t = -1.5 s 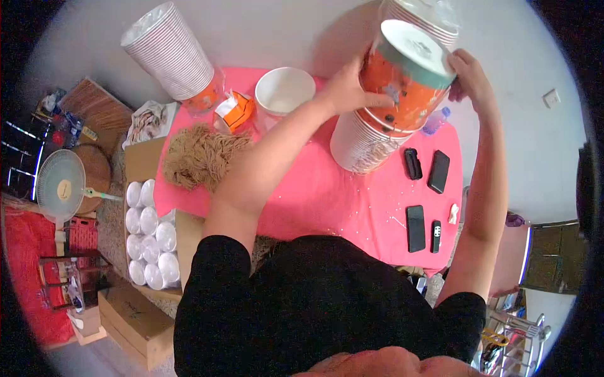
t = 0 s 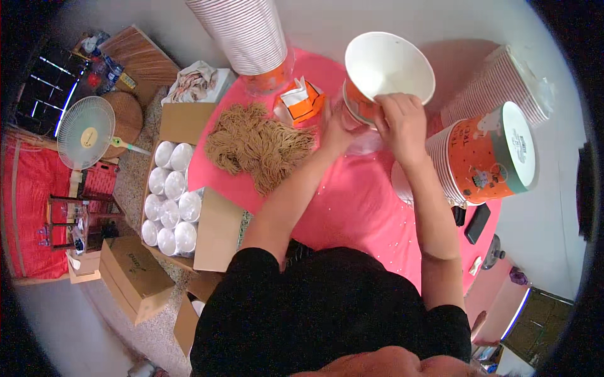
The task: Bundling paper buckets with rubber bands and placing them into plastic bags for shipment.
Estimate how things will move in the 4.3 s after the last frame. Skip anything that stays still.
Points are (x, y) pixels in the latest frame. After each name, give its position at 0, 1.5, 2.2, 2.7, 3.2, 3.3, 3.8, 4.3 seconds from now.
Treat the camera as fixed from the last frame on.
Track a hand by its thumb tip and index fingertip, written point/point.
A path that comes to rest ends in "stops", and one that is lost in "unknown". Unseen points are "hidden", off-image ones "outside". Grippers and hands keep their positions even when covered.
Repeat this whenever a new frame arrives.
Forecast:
orange printed paper bucket: (385, 77) (378, 189) (369, 185) (369, 184) (375, 190) (377, 189) (376, 212) (411, 245)
piece of tan twine: hidden hidden (354, 217) (351, 210) (351, 207) (356, 195) (389, 215) (391, 243)
left hand: (368, 130)/(342, 96) (360, 252)/(361, 251) (348, 210)/(346, 209) (347, 206)/(345, 204) (344, 211)/(342, 206) (336, 209)/(334, 203) (304, 198)/(309, 193) (362, 238)/(366, 206)
right hand: (377, 113)/(379, 101) (365, 224)/(366, 219) (361, 213)/(353, 206) (358, 214)/(349, 205) (359, 205)/(358, 203) (381, 194)/(382, 190) (481, 209)/(480, 206) (436, 292)/(436, 293)

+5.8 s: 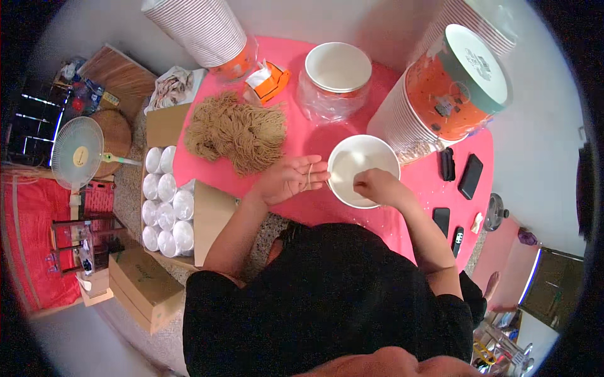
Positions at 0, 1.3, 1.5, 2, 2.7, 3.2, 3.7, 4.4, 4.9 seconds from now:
piece of tan twine: (317, 173) (342, 176) (341, 173) (335, 183) (333, 180) (330, 177) (332, 177) stops
left hand: (309, 168)/(321, 159) (333, 172)/(337, 175) (333, 173)/(336, 176) (327, 181)/(329, 178) (333, 184)/(332, 182) (327, 177)/(328, 178) (326, 176)/(328, 176) (330, 179)/(330, 177) (325, 178)/(323, 173)
right hand: (356, 190)/(358, 188) (353, 188)/(356, 178) (346, 185)/(350, 176) (345, 190)/(349, 186) (333, 180)/(337, 186) (334, 179)/(335, 179) (336, 182)/(338, 181) (342, 184)/(346, 181) (348, 186)/(351, 183)

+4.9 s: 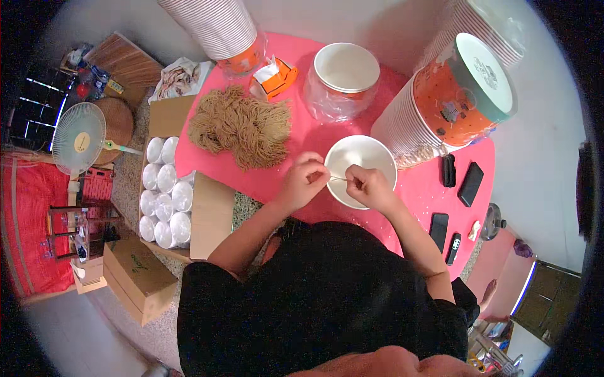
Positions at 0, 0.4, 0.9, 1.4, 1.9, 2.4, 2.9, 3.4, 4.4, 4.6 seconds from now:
orange printed paper bucket: (361, 171) (361, 171) (379, 187) (354, 167) (351, 152) (353, 151) (352, 152) (365, 158) stops
piece of tan twine: (339, 178) (340, 183) (377, 187) (358, 150) (360, 144) (346, 156) (359, 146) (376, 154) stops
left hand: (328, 176)/(327, 171) (333, 187)/(333, 185) (322, 191)/(331, 178) (324, 163)/(327, 160) (343, 177)/(351, 190) (328, 183)/(334, 191) (334, 188)/(336, 178) (326, 195)/(334, 185) stops
right hand: (350, 185)/(354, 183) (352, 189)/(350, 182) (366, 163)/(368, 156) (384, 152)/(379, 145) (371, 131)/(365, 131) (348, 170)/(344, 148) (370, 168)/(370, 165) (352, 184)/(354, 181) (346, 187)/(347, 183) (345, 187)/(347, 184)

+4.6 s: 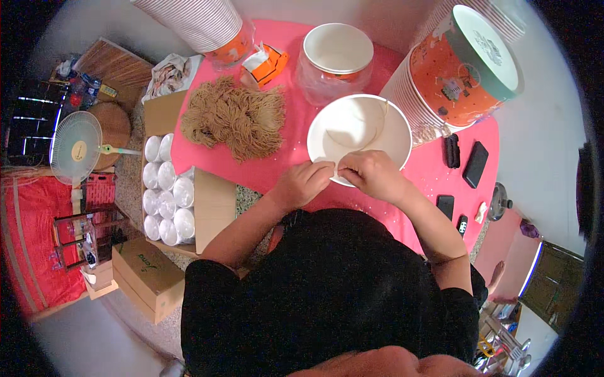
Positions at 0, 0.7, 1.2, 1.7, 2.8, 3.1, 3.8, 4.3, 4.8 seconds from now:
orange printed paper bucket: (359, 139) (351, 137) (341, 135) (344, 139) stops
piece of tan twine: (375, 135) (354, 144) (331, 158) (349, 157) (341, 133) (328, 145) (331, 149) (334, 152) (334, 146)
left hand: (327, 181)/(330, 171) (322, 151)/(320, 139) (322, 158)/(322, 153) (294, 132)/(295, 131) (319, 146)/(328, 153) (320, 145)/(330, 151) (330, 154)/(334, 156) (332, 157)/(332, 153) (331, 151)/(331, 147)
right hand: (344, 173)/(345, 169) (340, 171)/(335, 163) (327, 164)/(325, 155) (364, 160)/(363, 155) (352, 149)/(351, 142) (336, 158)/(334, 151) (340, 150)/(340, 147) (336, 152)/(336, 155) (335, 147)/(340, 155)

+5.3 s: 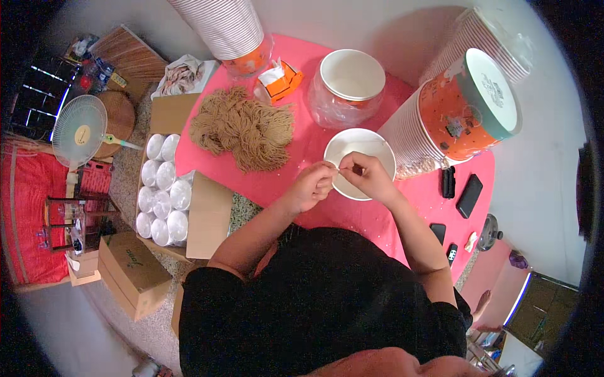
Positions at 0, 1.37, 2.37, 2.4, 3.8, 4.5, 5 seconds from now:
orange printed paper bucket: (359, 164) (359, 164) (359, 164) (359, 164) (359, 164) (356, 169) (385, 200)
piece of tan twine: (339, 170) (337, 172) (337, 172) (338, 172) (337, 176) (348, 169) (378, 203)
left hand: (332, 171)/(331, 170) (329, 171)/(325, 167) (322, 171)/(320, 163) (323, 171)/(321, 163) (333, 179)/(332, 179) (318, 175)/(326, 157) (351, 203)/(360, 194)
right hand: (343, 173)/(344, 172) (347, 177)/(348, 175) (357, 173)/(357, 169) (357, 172)/(356, 169) (338, 180)/(341, 180) (366, 167)/(368, 167) (406, 203)/(408, 202)

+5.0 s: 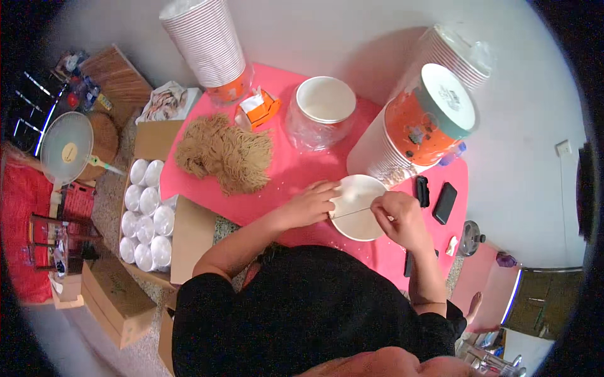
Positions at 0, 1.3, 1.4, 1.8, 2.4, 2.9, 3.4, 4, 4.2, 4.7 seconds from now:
orange printed paper bucket: (359, 207) (436, 114) (431, 115) stops
orange printed paper bucket: (325, 102) (325, 102) (325, 102) (325, 102) (320, 78) (331, 188) (328, 184) (329, 185) (330, 180) (325, 186)
piece of tan twine: hidden hidden hidden hidden hidden hidden hidden (267, 176) (280, 178) (317, 184)
left hand: (328, 218)/(336, 208) (420, 138)/(411, 67) (406, 136)/(399, 84) (318, 125)/(292, 97) (316, 117)/(296, 101) (269, 157)/(267, 157) (267, 180)/(266, 178) (271, 181)/(268, 180) (305, 216)/(305, 213) (310, 185)/(308, 187)
right hand: (378, 209)/(380, 207) (479, 111)/(471, 121) (481, 121)/(473, 124) (330, 146)/(331, 137) (319, 104)/(314, 94) (341, 227)/(336, 218) (325, 224)/(321, 214) (326, 222)/(323, 215) (329, 218)/(325, 210) (332, 189)/(327, 184)

